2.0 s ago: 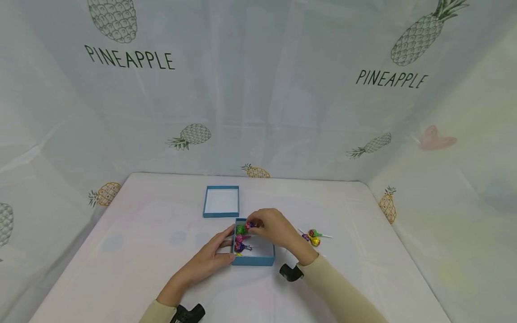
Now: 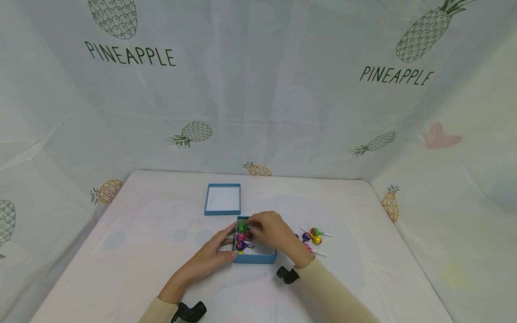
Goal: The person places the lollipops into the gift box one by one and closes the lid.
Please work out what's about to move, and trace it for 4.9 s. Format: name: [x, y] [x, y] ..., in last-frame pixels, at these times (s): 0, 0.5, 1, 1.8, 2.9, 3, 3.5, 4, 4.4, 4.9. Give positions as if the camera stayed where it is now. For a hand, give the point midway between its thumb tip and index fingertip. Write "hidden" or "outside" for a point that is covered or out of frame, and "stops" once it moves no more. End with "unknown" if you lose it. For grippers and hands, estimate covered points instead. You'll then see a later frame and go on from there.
green and red lollipop: [316, 231] hidden hidden [315, 231] [308, 221] [304, 219] [280, 217] [257, 222] [252, 227] [248, 234]
right hand: [249, 229] [281, 220] [311, 225] [318, 233] [308, 226] [306, 225] [279, 222] [256, 226] [249, 232] [246, 239]

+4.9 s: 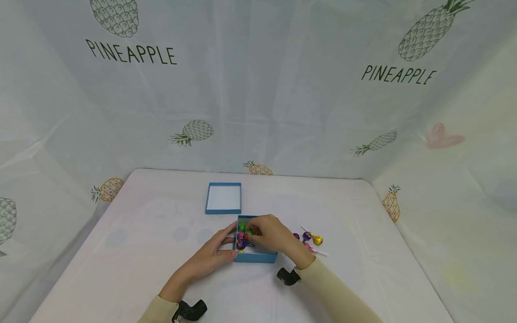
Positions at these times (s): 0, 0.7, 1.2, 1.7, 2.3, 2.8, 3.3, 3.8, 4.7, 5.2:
pink lollipop: [309, 248] [309, 248] [309, 248] [309, 248] [309, 248] [309, 248] [306, 246] [306, 247] [304, 240] [283, 230]
right hand: [247, 238] [247, 242] [246, 243] [261, 230] [303, 229] [315, 243] [309, 251] [307, 254] [304, 246] [282, 235]

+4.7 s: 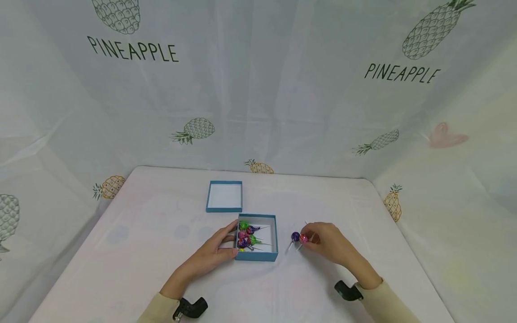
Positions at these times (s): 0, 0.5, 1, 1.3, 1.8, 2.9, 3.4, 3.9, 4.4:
pink lollipop: [305, 239] [284, 228] [263, 229] [257, 233] [250, 241] [250, 247] stops
right hand: [305, 245] [283, 234] [261, 235] [254, 238] [247, 246] [249, 252] [275, 230] [307, 230] [314, 235]

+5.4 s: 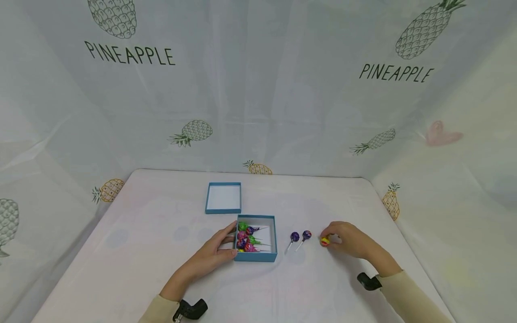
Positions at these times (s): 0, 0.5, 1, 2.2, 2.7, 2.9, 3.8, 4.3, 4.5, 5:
yellow lollipop: [325, 241] [322, 240] [305, 221] [253, 230] stops
right hand: [327, 247] [325, 245] [305, 228] [251, 234] [251, 237] [251, 236] [285, 221] [312, 233] [312, 237] [305, 238]

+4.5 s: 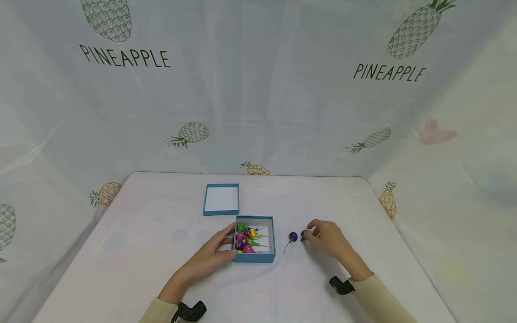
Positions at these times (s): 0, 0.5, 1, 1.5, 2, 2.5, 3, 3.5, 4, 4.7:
purple and orange lollipop: [305, 235] [302, 234] [301, 234] [296, 230] [274, 224] [251, 231] [250, 241] stops
right hand: [309, 236] [303, 238] [304, 239] [298, 235] [274, 230] [252, 237] [250, 247] [257, 240] [289, 231] [293, 240]

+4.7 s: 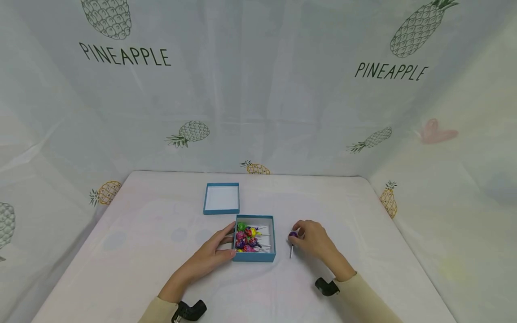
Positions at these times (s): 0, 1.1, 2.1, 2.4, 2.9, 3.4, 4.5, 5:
dark purple lollipop: [293, 236] [287, 229] [253, 240] [249, 242] [251, 247] stops
left hand: [235, 240] [235, 239] [235, 239] [235, 239] [235, 239] [235, 239] [209, 203] [200, 196]
right hand: [293, 239] [288, 234] [252, 244] [248, 246] [251, 252] [252, 251] [256, 204] [242, 197]

